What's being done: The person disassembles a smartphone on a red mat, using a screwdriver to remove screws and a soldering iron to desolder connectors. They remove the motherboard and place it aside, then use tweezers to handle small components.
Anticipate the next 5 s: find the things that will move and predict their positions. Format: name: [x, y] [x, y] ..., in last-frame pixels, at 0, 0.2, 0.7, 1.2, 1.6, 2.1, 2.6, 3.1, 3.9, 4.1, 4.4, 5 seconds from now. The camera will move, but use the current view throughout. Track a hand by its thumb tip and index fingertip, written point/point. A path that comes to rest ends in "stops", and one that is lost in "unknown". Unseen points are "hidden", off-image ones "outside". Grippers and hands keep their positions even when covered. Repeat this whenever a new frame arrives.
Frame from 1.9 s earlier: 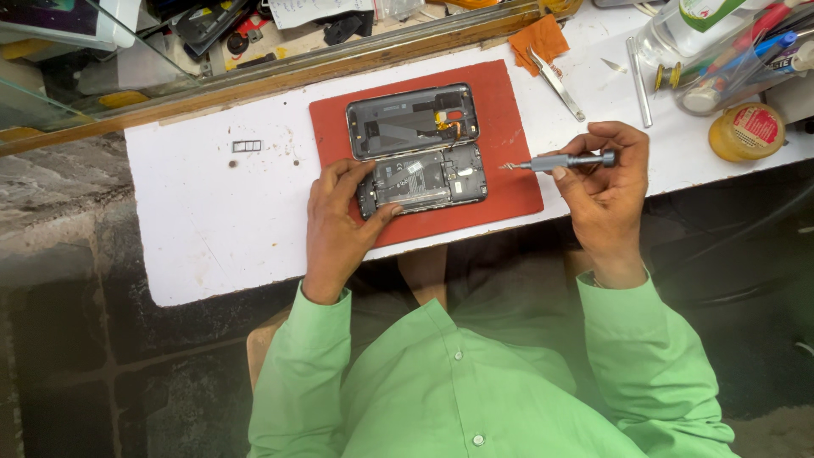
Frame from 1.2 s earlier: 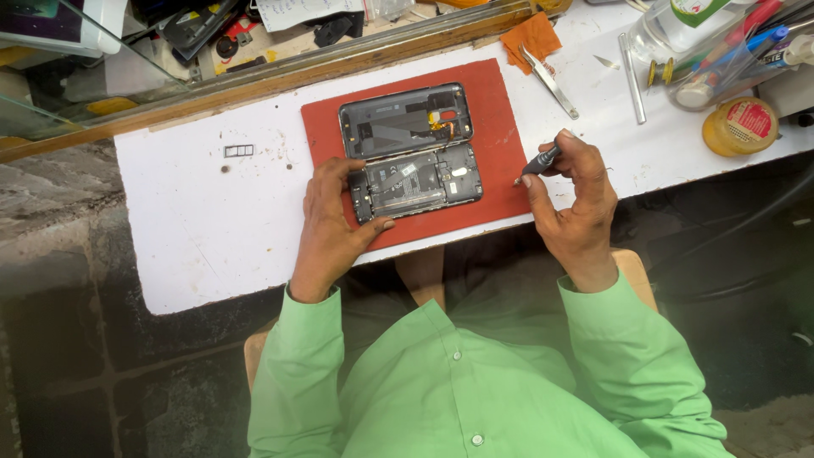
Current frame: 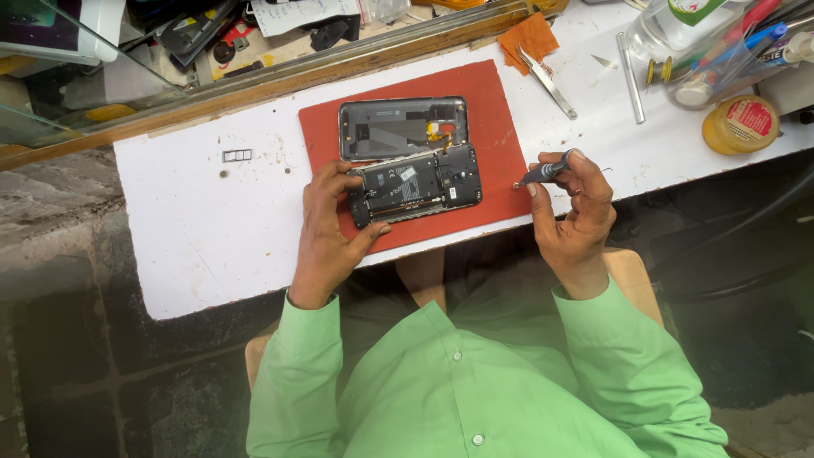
gray precision screwdriver: [543, 172] [543, 173] [531, 146] [510, 133] [508, 133] [496, 133] [496, 140] [490, 161] [493, 156] [490, 160] [499, 146] [526, 155]
left hand: [390, 230]/[356, 180] [390, 230]/[356, 182] [388, 229]/[352, 174] [389, 229]/[351, 171] [389, 229]/[354, 171] [395, 231]/[362, 174] [350, 170]/[349, 158] [354, 169]/[349, 166] [405, 236]/[355, 170] [404, 232]/[355, 170] [405, 226]/[355, 169] [402, 222]/[351, 164]
right hand: [532, 185]/[574, 155] [531, 186]/[573, 158] [518, 163]/[573, 118] [498, 150]/[546, 103] [495, 152]/[537, 104] [483, 149]/[498, 113] [469, 150]/[494, 122] [492, 176]/[478, 154] [470, 168]/[485, 132] [477, 171]/[473, 142] [484, 156]/[481, 138] [528, 160]/[533, 145]

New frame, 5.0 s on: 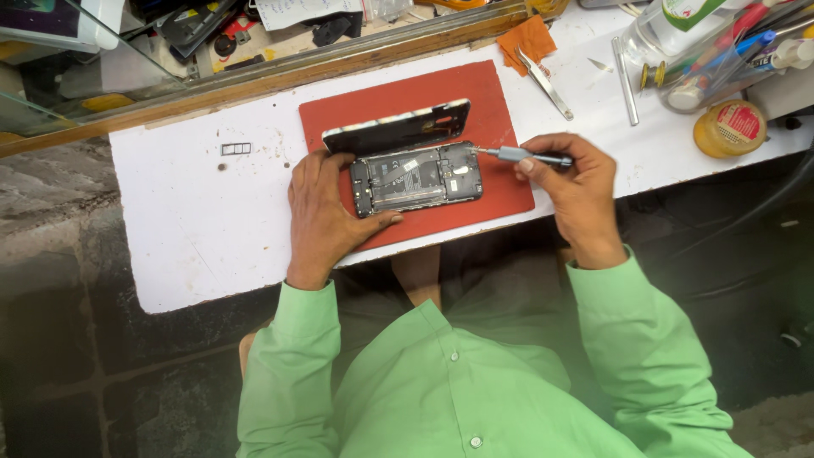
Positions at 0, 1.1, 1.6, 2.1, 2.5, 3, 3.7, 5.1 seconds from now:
gray precision screwdriver: [523, 155] [551, 131] [545, 132] [543, 134] [542, 133] [541, 134] [531, 135] [524, 134]
left hand: [399, 220]/[349, 161] [362, 182]/[348, 172] [467, 153]/[480, 133] [460, 142]/[484, 128] [468, 146]/[491, 130] [475, 146]/[492, 135] [377, 198]/[363, 186] [396, 218]/[370, 176]
right hand: [524, 160]/[529, 145] [552, 139]/[563, 132] [543, 141]/[551, 136] [541, 142]/[549, 139] [541, 142]/[548, 138] [540, 143]/[546, 139] [541, 136]/[551, 127] [481, 197]/[477, 175]

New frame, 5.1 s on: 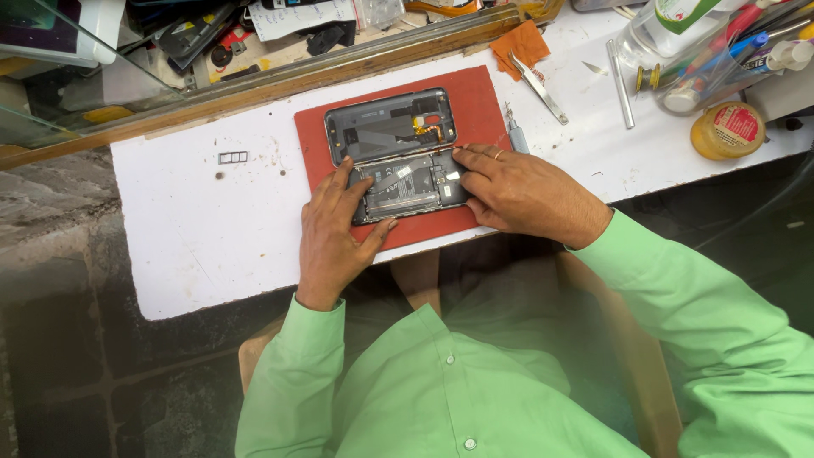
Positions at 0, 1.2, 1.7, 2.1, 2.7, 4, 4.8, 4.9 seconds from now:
black plastic motherboard cover: [452, 177] [450, 173] [452, 172] [454, 163] [455, 141] [458, 167] stops
left hand: [393, 223]/[367, 182] [393, 223]/[370, 186] [393, 223]/[370, 186] [393, 224]/[370, 186] [417, 178]/[412, 163] [432, 163]/[434, 151] stops
right hand: [478, 202]/[474, 179] [478, 200]/[467, 173] [484, 189]/[472, 173] [482, 164]/[479, 151] [471, 125]/[473, 110] [490, 176]/[486, 176] stops

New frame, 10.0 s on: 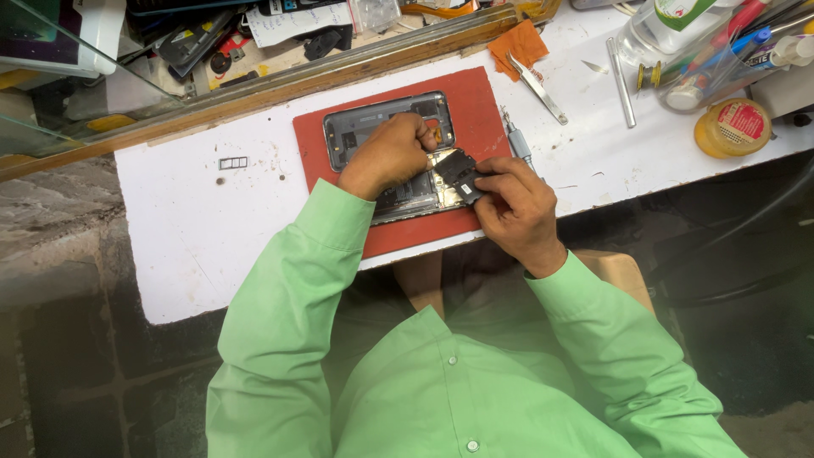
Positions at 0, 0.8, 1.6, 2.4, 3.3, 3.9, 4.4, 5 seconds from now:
phone back cover with orange flex cable: [388, 131] [388, 131] [386, 125] [371, 112] [350, 123] stops
black plastic motherboard cover: [462, 177] [473, 171] [485, 164] [470, 177] [492, 156] [485, 122] [492, 113] [511, 108]
left hand: [434, 157]/[435, 144] [435, 157]/[422, 118] [376, 126]/[359, 92] [348, 104]/[333, 103] [330, 87]/[318, 83] [345, 97]/[336, 78] [346, 102]/[337, 82] [333, 97]/[327, 85]
right hand: [488, 190]/[483, 181] [496, 175]/[498, 168] [497, 167]/[500, 160] [485, 180]/[493, 175] [501, 158]/[511, 147] [500, 124]/[509, 115] [508, 112]/[526, 88] [535, 107]/[543, 89]

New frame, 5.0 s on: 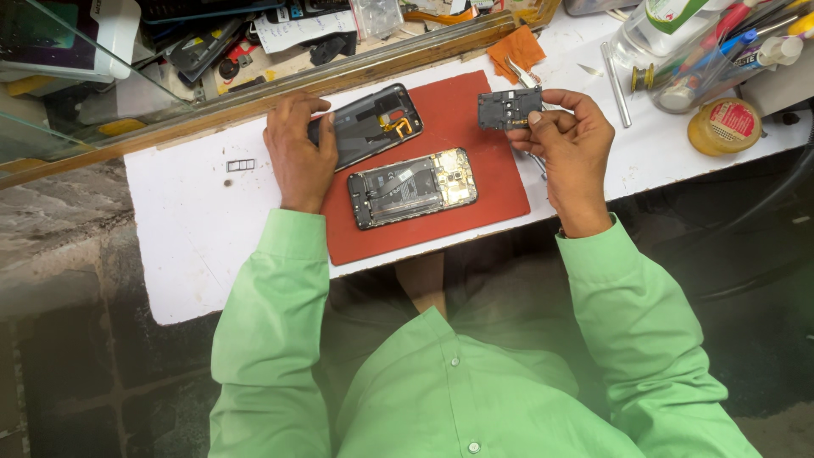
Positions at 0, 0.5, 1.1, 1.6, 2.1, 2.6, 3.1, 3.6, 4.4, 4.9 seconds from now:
gray precision screwdriver: [535, 160] [535, 160] [535, 160] [535, 160] [535, 160] [526, 134] [516, 133] stops
black plastic motherboard cover: [510, 109] [429, 187] [238, 220] [236, 210] stops
left hand: [338, 101]/[333, 89] [379, 172]/[369, 156] [232, 201]/[220, 180] [229, 191]/[212, 170] [380, 229]/[355, 194] [395, 223]/[360, 172] [385, 213]/[351, 171] [355, 202]/[341, 186] [323, 186]/[314, 181] [364, 122]/[339, 85]
right hand: [533, 109]/[540, 92] [461, 203]/[461, 188] [469, 201]/[474, 183] [521, 197]/[525, 186] [532, 170]/[541, 147] [525, 133]/[533, 115] [521, 143]/[536, 121] [611, 111]/[613, 70] [641, 113]/[618, 163] [568, 132]/[594, 137]

